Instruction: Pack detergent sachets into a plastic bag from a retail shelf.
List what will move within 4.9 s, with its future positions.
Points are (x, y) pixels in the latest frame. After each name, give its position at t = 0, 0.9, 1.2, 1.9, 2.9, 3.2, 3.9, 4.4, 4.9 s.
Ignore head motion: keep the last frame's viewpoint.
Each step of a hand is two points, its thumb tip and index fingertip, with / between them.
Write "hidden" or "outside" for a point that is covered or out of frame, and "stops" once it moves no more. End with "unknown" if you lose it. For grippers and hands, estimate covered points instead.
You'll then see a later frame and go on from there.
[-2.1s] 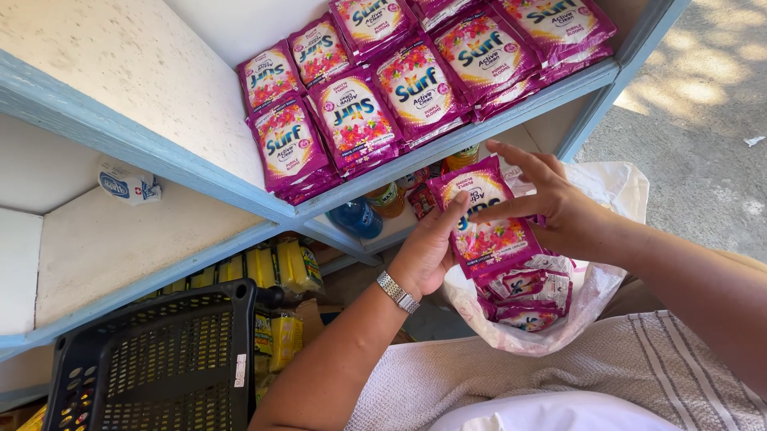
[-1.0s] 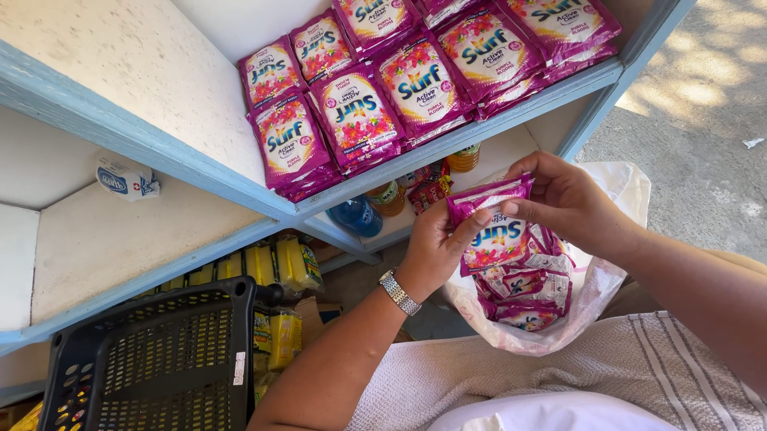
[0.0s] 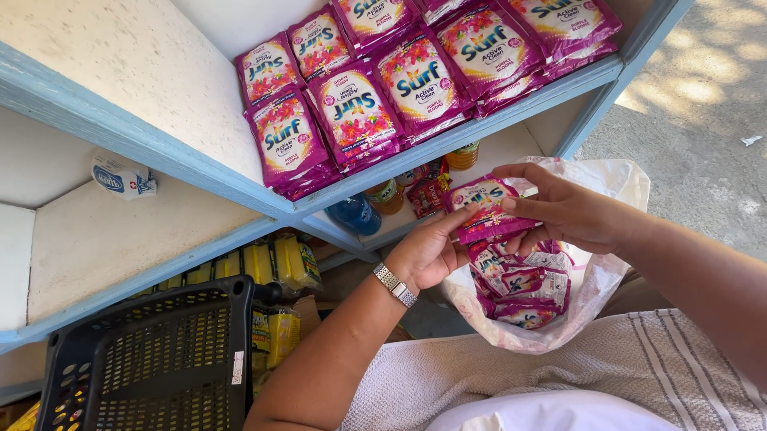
folded purple Surf sachet strip: (489, 212) (475, 206) (473, 201) (502, 202) (512, 210) (513, 222) (489, 212) (447, 164) (381, 101)
left hand: (470, 207)/(484, 204) (439, 182)/(454, 180) (432, 181)/(450, 179) (462, 207)/(471, 201) (477, 225)/(487, 209) (489, 227)/(503, 212) (470, 196)/(477, 181) (418, 155)/(421, 136) (355, 94)/(364, 83)
right hand: (510, 200)/(492, 180) (503, 225)/(491, 179) (504, 215)/(491, 200) (534, 170)/(525, 154) (541, 170)/(520, 167) (535, 172)/(515, 175) (519, 186)/(495, 178) (493, 177)/(477, 175) (427, 119)/(412, 108)

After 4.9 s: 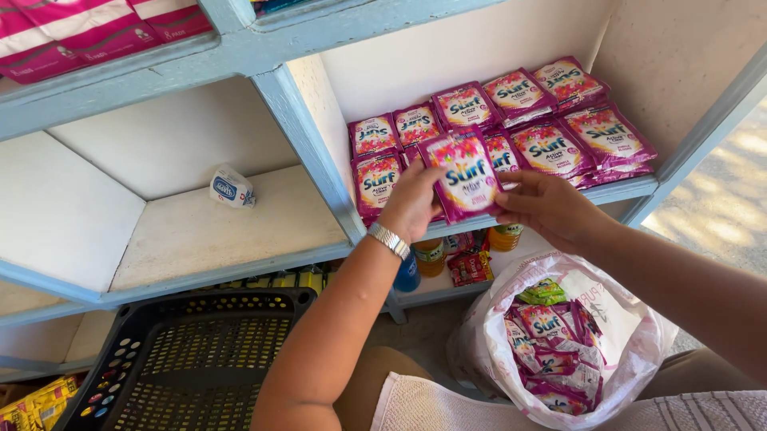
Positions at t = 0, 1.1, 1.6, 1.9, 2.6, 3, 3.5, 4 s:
folded purple Surf sachet strip: (464, 175) (407, 87) (418, 112) (417, 112) hidden hidden hidden hidden
white plastic bag of sachets: (561, 339) (561, 339) (561, 339) (561, 339) (561, 339) (548, 308) (557, 304) (558, 305)
left hand: (445, 166)/(451, 160) (389, 74)/(396, 71) (411, 105)/(382, 85) (425, 111)/(403, 94) unknown
right hand: (502, 195)/(487, 185) (426, 104)/(421, 96) (439, 123)/(433, 113) (480, 147)/(469, 138) (546, 266)/(526, 265) (538, 332)/(522, 320) (525, 359)/(504, 359) (504, 364)/(503, 341)

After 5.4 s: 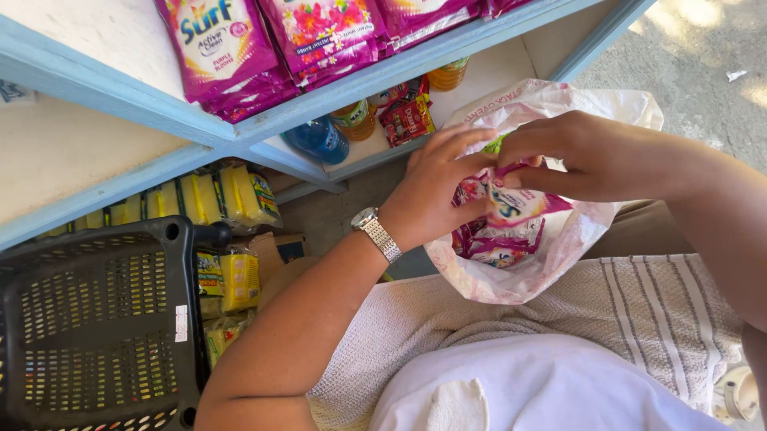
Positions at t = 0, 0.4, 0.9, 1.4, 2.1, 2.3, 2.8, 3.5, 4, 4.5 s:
long purple Surf sachet strip: (515, 200) (508, 151) (506, 166) (496, 122) (503, 128) (508, 135) (495, 138) (510, 146) (518, 146) (522, 163)
white plastic bag of sachets: (535, 198) (549, 218) stops
left hand: (483, 203)/(492, 165) (495, 176)/(485, 165) (506, 176)/(499, 158) (497, 178)/(497, 145) (506, 169)/(514, 146) (508, 172)/(515, 151) (481, 156)/(485, 145) (484, 155)/(491, 119) (496, 156)/(492, 144) (509, 188)/(492, 108)
right hand: (518, 182)/(500, 171) (551, 151)/(516, 107) (539, 159)/(524, 121) (535, 158)/(517, 141) (525, 147)/(518, 115) (527, 148)/(512, 114) (526, 137)/(520, 74) (544, 138)/(531, 107) (522, 171)/(503, 112) (532, 140)/(528, 135)

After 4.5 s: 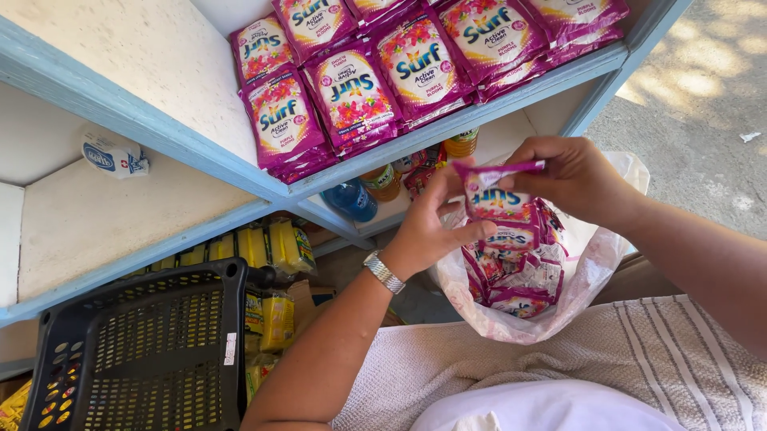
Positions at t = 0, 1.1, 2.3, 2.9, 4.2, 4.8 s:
long purple Surf sachet strip: (501, 206) (512, 178) (507, 182) (512, 190) (469, 185) (479, 202)
left hand: (487, 225)/(472, 164) (500, 248)/(502, 235) (496, 212)/(502, 210) (491, 200)/(514, 217) (479, 202)/(473, 174) (484, 211)/(481, 194)
right hand: (509, 187)/(505, 184) (518, 161)/(506, 143) (518, 178)/(503, 162) (519, 171)/(507, 153) (506, 201)/(498, 141) (520, 172)/(508, 157)

